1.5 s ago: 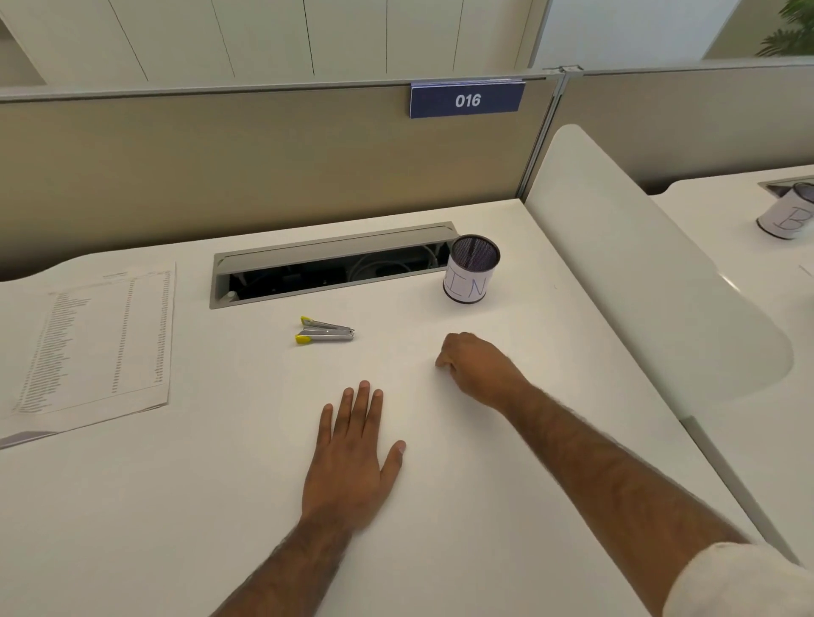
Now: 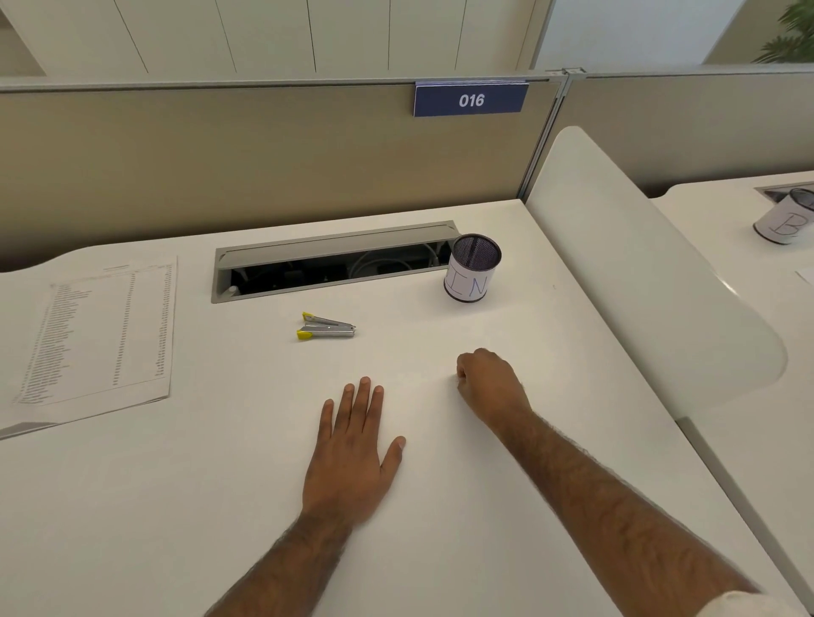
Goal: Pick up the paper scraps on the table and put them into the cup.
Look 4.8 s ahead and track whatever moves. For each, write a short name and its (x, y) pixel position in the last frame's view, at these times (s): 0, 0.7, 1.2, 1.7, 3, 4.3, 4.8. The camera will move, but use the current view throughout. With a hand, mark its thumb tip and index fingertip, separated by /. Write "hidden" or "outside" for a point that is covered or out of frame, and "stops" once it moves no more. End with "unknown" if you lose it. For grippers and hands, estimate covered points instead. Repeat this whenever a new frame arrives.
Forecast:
tiny paper scraps: (459, 375) (483, 250) hidden hidden hidden hidden hidden
right hand: (476, 376)/(469, 380) (489, 254)/(488, 251) (489, 243)/(484, 241) (480, 356)/(461, 360) (467, 376)/(457, 378) (497, 238)/(481, 239) (469, 369)/(457, 371)

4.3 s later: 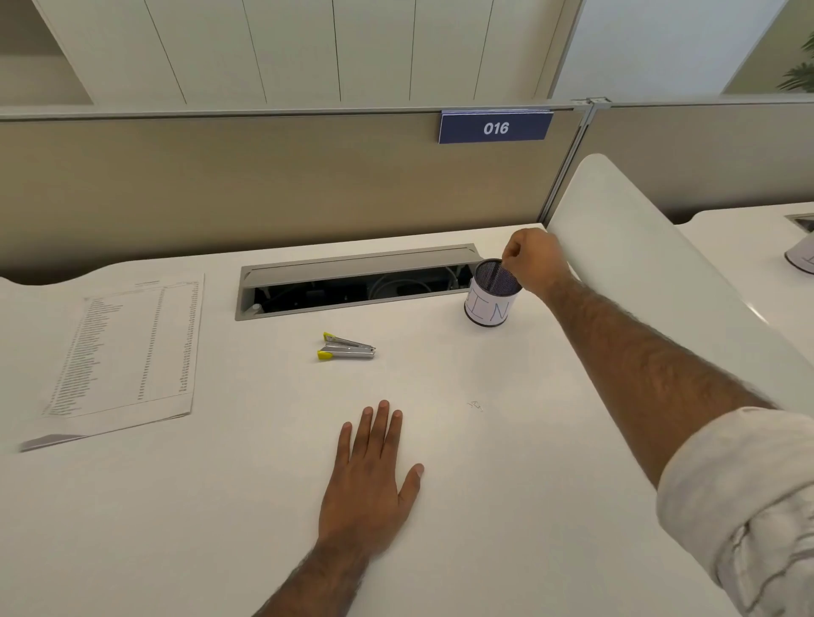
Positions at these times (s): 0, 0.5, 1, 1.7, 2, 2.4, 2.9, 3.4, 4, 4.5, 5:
tiny paper scraps: (476, 405) (476, 405) (476, 405) (462, 399) (461, 399) (502, 304) hidden hidden hidden hidden hidden
tiny paper scrap: hidden hidden hidden hidden hidden (466, 397) (466, 397) (466, 397) (462, 393) (507, 309) hidden
right hand: (521, 264)/(505, 265) (490, 396)/(477, 397) (492, 399)/(480, 401) (479, 397)/(473, 404) (473, 397)/(471, 403) (505, 311)/(504, 312) (510, 277)/(511, 278) (470, 401)/(470, 397) (475, 398)/(476, 403) (513, 313)/(513, 321) (514, 273)/(512, 275)

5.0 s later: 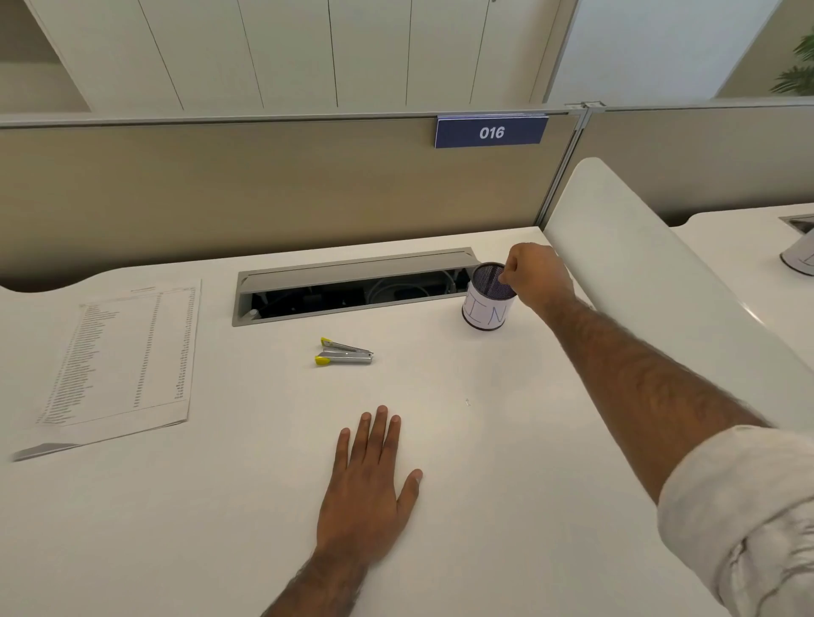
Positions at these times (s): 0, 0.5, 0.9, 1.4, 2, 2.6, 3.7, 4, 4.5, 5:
tiny paper scrap: (467, 402) (467, 402) (467, 402) (467, 402) (467, 402) hidden hidden (466, 379) (507, 278) hidden
right hand: (512, 277)/(510, 279) (477, 405)/(467, 400) (478, 397)/(475, 402) (477, 400)/(473, 396) (499, 408)/(483, 401) (473, 427)/(473, 399) (488, 385)/(482, 393) (480, 387)/(477, 390) (515, 280)/(517, 286) (520, 268)/(511, 268)

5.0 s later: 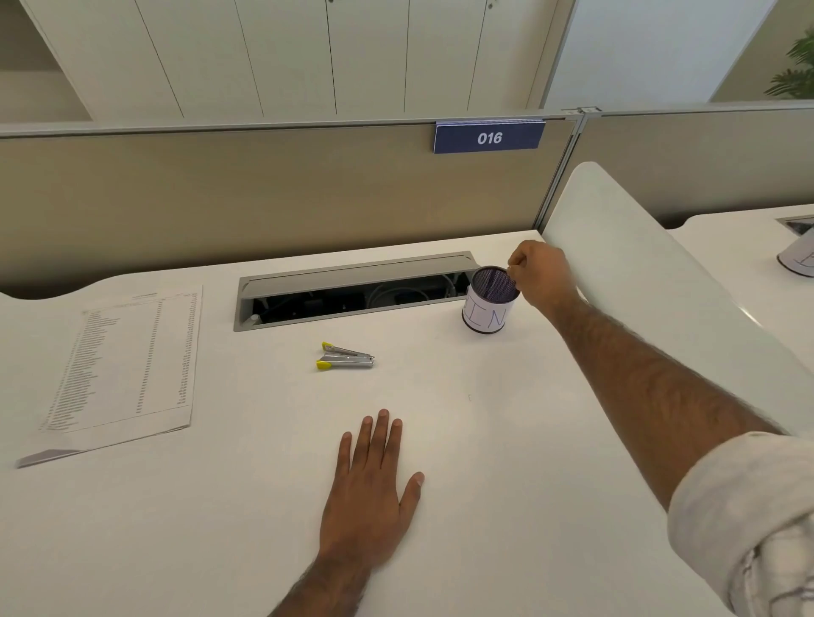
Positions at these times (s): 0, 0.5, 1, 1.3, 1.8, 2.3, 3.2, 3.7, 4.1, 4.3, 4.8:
right hand: (519, 272)/(510, 272) (477, 389)/(470, 388) (481, 388)/(476, 390) (474, 397)/(474, 393) (486, 420)/(473, 390) (474, 424)/(469, 400) (481, 395)/(476, 401) (483, 392)/(478, 394) (524, 277)/(513, 282) (514, 277)/(511, 276) (429, 371)/(428, 342)

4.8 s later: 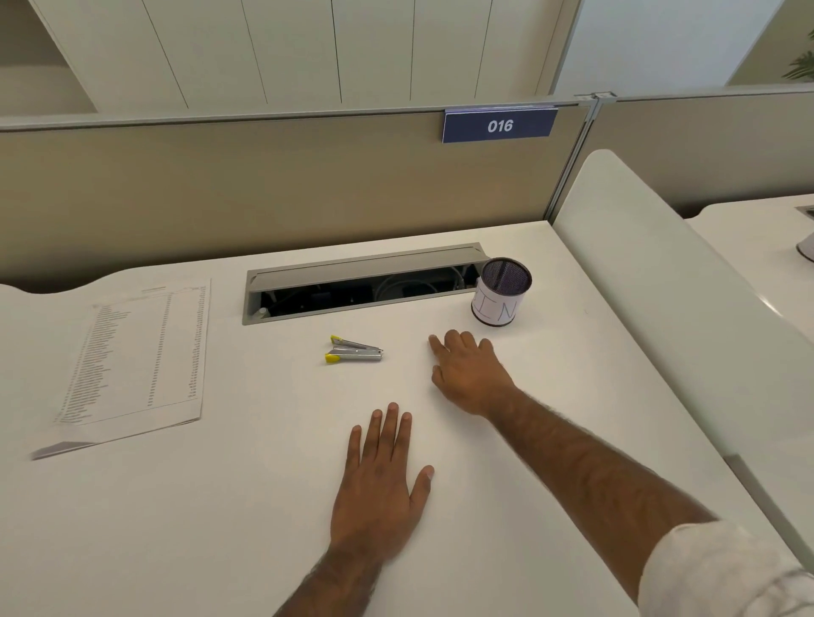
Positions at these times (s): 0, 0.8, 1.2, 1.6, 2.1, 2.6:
tiny paper scrap: hidden (438, 339) (434, 338) (430, 333) (509, 269) hidden
right hand: (439, 364)/(438, 336) (444, 339)/(442, 338) (438, 337)/(438, 338) (441, 331)/(436, 328) (522, 271)/(514, 269) (532, 269)/(514, 271)

